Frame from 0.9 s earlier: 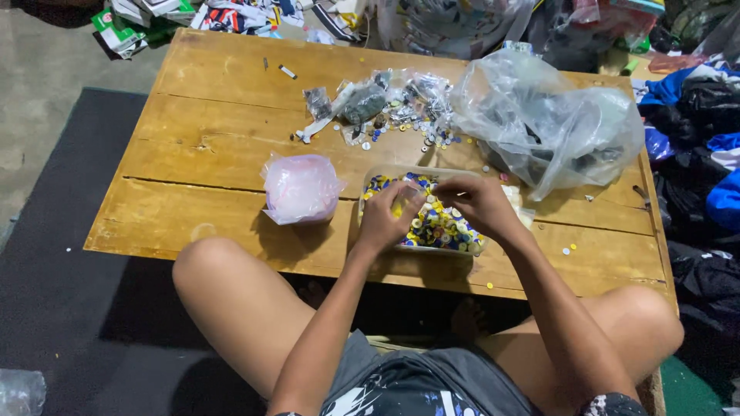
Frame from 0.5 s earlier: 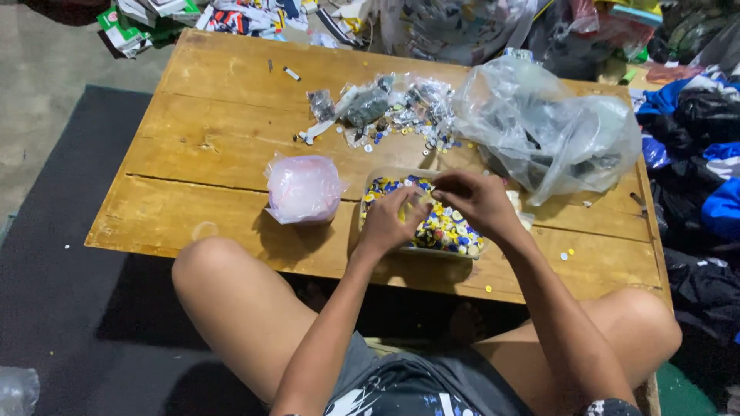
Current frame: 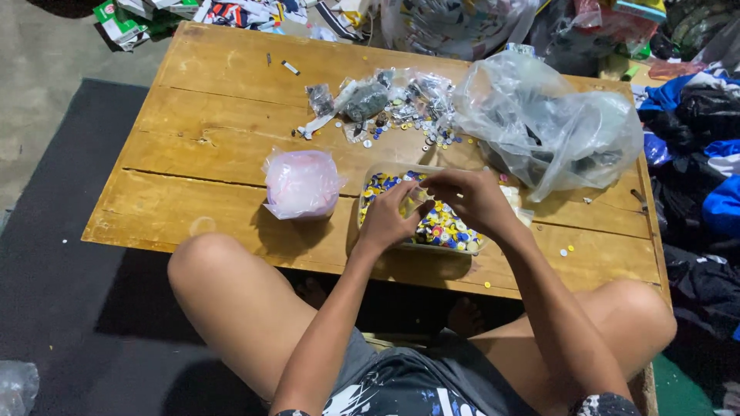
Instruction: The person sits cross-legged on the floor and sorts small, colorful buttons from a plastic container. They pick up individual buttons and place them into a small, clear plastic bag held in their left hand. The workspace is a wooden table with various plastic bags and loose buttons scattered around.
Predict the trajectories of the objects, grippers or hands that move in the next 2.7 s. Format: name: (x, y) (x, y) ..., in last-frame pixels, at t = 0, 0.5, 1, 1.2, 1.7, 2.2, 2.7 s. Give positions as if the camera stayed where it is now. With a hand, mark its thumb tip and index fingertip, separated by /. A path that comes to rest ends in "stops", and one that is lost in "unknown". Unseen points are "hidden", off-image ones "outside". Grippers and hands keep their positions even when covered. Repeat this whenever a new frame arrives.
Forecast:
small clear plastic bag with yellow buttons: (414, 200) (397, 190) (396, 192) (393, 189) stops
left hand: (423, 208)/(421, 190) (412, 184)/(405, 176) (412, 185)/(405, 175) (408, 181)/(402, 172) stops
right hand: (430, 195)/(420, 186) (452, 181)/(435, 166) (457, 186)/(438, 168) (419, 202)/(402, 191) (410, 200)/(406, 192) (435, 192)/(426, 181) (442, 196)/(431, 192)

